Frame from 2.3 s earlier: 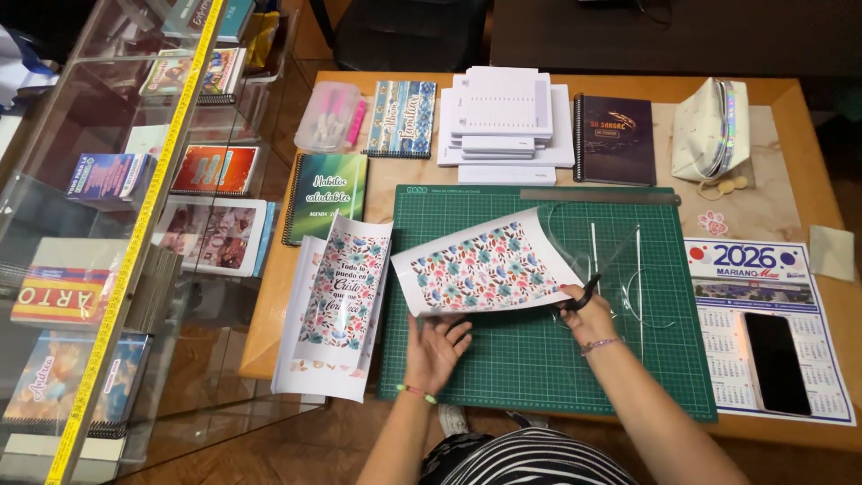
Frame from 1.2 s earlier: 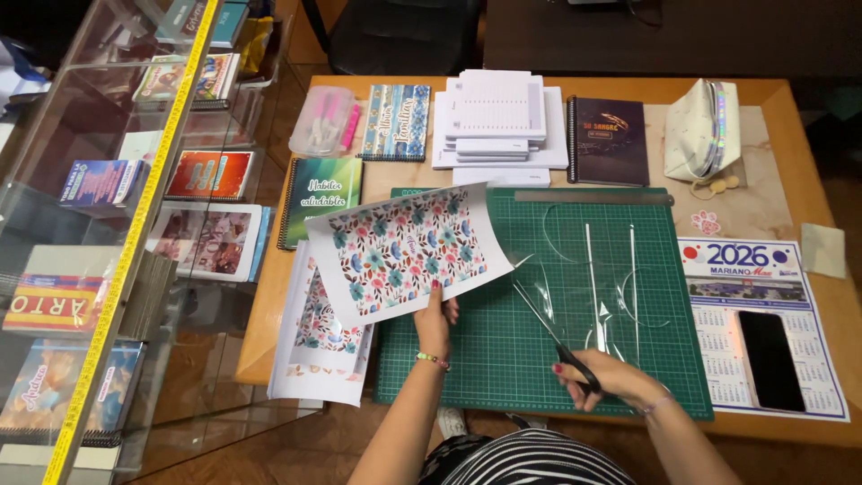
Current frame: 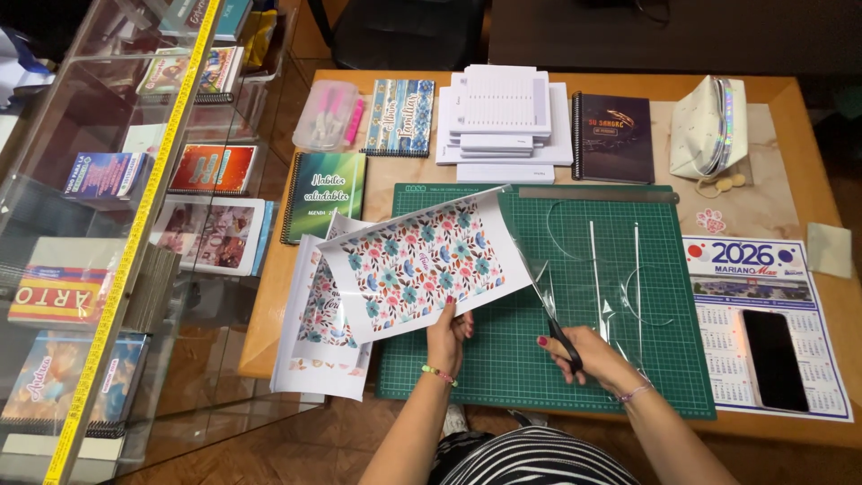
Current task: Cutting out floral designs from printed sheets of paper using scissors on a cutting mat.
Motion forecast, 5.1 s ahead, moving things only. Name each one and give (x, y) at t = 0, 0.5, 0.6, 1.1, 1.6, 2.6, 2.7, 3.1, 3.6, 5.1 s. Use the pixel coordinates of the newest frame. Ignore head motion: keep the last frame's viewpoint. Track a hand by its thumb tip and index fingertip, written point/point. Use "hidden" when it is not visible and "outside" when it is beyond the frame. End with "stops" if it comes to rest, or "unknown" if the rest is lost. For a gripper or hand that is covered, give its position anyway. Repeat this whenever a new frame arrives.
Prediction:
floral printed sheet: (424, 261) (426, 263) (426, 262) (429, 268) (450, 279) (447, 282) (447, 282) (460, 287) (461, 286) (480, 298)
black-handled scissors: (552, 322) (553, 322) (553, 321) (554, 321) (558, 317) (556, 318) (554, 318) (562, 318) (561, 319) (568, 303)
left hand: (448, 296)/(465, 309) (450, 296)/(469, 312) (451, 296)/(469, 312) (459, 297)/(474, 313) (481, 318)/(490, 339) (480, 319)/(489, 343) (480, 320)/(488, 342) (493, 330)/(497, 349) (493, 332)/(496, 346) (504, 349)/(506, 362)
right hand: (538, 339)/(554, 359) (538, 342)/(558, 360) (539, 342)/(558, 360) (539, 343)/(558, 360) (542, 330)/(555, 348) (539, 335)/(562, 353) (538, 335)/(561, 354) (539, 326)/(553, 342) (539, 331)/(555, 346) (553, 326)/(552, 331)

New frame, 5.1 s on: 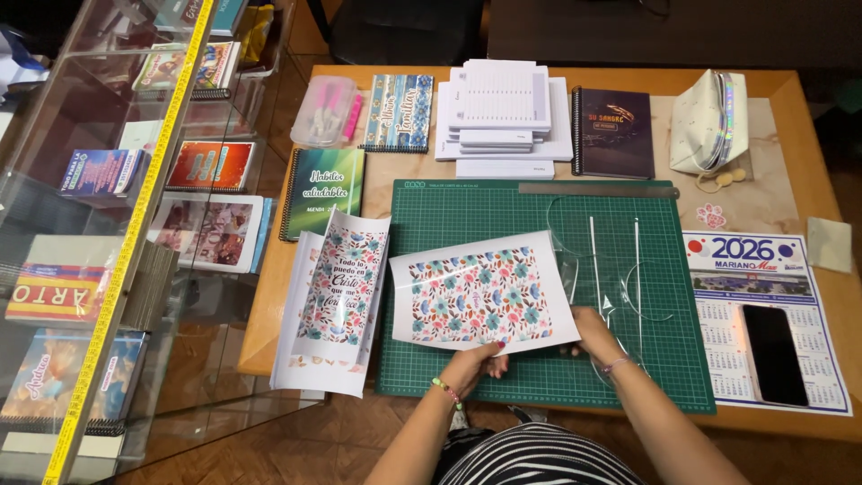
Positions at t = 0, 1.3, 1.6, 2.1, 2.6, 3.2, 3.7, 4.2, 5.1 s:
floral printed sheet: (481, 295) (472, 291) (473, 267) (468, 253) (408, 218) (386, 220) (381, 217) (428, 227) (437, 232)
black-handled scissors: (570, 299) (571, 279) (572, 279) (563, 294) (527, 338) (571, 302) (545, 345) (536, 270) (561, 279)
clear laminate offcut strip: (563, 263) (562, 230) (621, 227) (611, 237) (556, 296) (551, 265) (531, 310) (531, 226) (562, 248)
left hand: (505, 345)/(507, 358) (460, 326)/(459, 332) (499, 351)/(496, 344) (508, 315)/(512, 340) (455, 284)/(466, 306) (439, 283)/(453, 300) (438, 279)/(448, 291) (470, 297)/(478, 309) (468, 304)/(466, 300)
right hand: (554, 322)/(553, 328) (546, 298)/(556, 303) (536, 296)/(548, 299) (522, 307)/(527, 311) (517, 367)/(526, 366) (550, 318)/(563, 328) (546, 374)/(557, 374) (508, 292)/(514, 280) (536, 291)/(538, 295)

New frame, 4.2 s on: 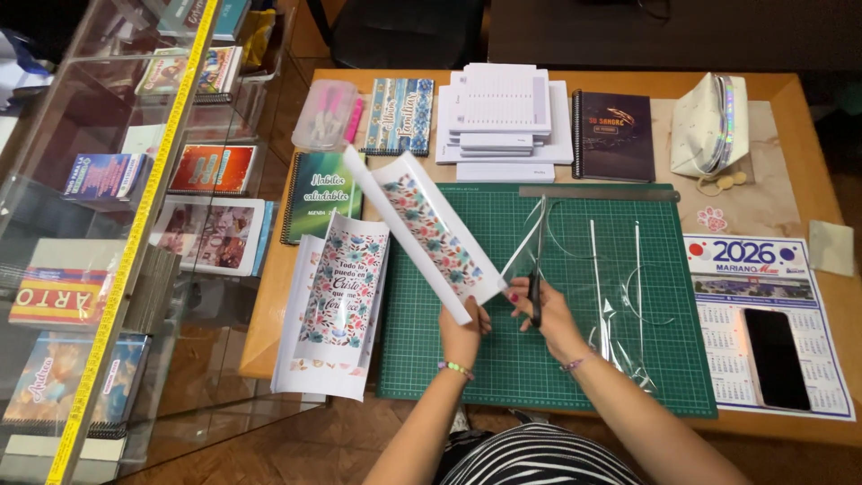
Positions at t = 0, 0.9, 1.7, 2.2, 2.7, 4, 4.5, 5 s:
black-handled scissors: (536, 273) (561, 282) (531, 331) (535, 323) stops
clear laminate offcut strip: (531, 229) (561, 252) (548, 256) stops
left hand: (471, 300)/(478, 311) (468, 307)/(466, 303) (470, 292)/(468, 292) (474, 294)/(472, 294) (480, 299)/(498, 319) stops
right hand: (508, 295)/(515, 283) (536, 294)/(538, 298) (516, 351)/(529, 353) (519, 340)/(531, 348) (526, 337)/(539, 349) (526, 340)/(537, 351) (526, 339)/(539, 353) (525, 343)/(543, 356)

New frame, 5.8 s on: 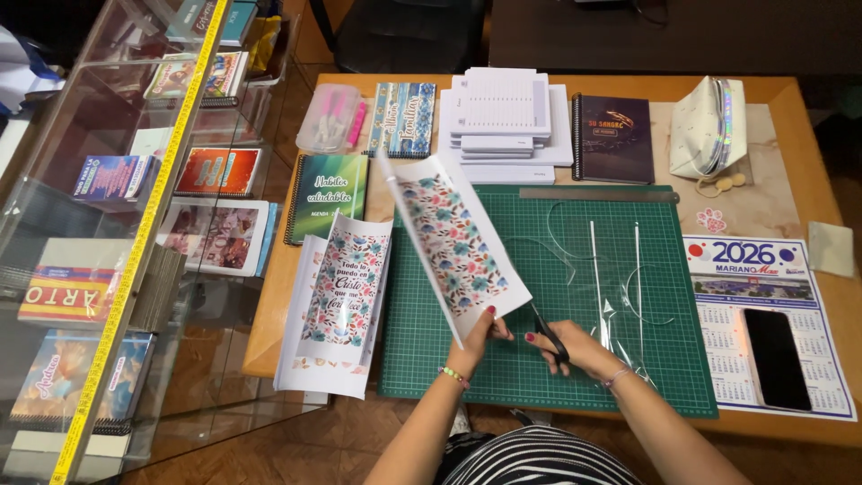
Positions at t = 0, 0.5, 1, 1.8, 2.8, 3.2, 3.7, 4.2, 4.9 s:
floral printed sheet: (454, 244) (463, 245) (463, 248) (478, 252) (491, 272) (495, 278) (499, 279) (507, 287) (513, 300)
black-handled scissors: (540, 321) (543, 317) (541, 319) (543, 321) (544, 307) (547, 309) (549, 309) (549, 307) (552, 296)
left hand: (494, 306)/(508, 334) (502, 311)/(515, 341) (502, 316)/(513, 347) (508, 323)/(516, 355) (514, 342)/(520, 375) (513, 354)/(515, 384) (515, 357)/(517, 388) (519, 364)/(523, 393) (526, 377)/(524, 408)
right hand: (523, 336)/(541, 352) (524, 333)/(542, 348) (524, 333)/(540, 347) (526, 332)/(536, 339) (527, 320)/(528, 326) (532, 319)/(530, 327) (536, 319)/(536, 328) (536, 315)/(534, 323) (535, 302)/(539, 311)

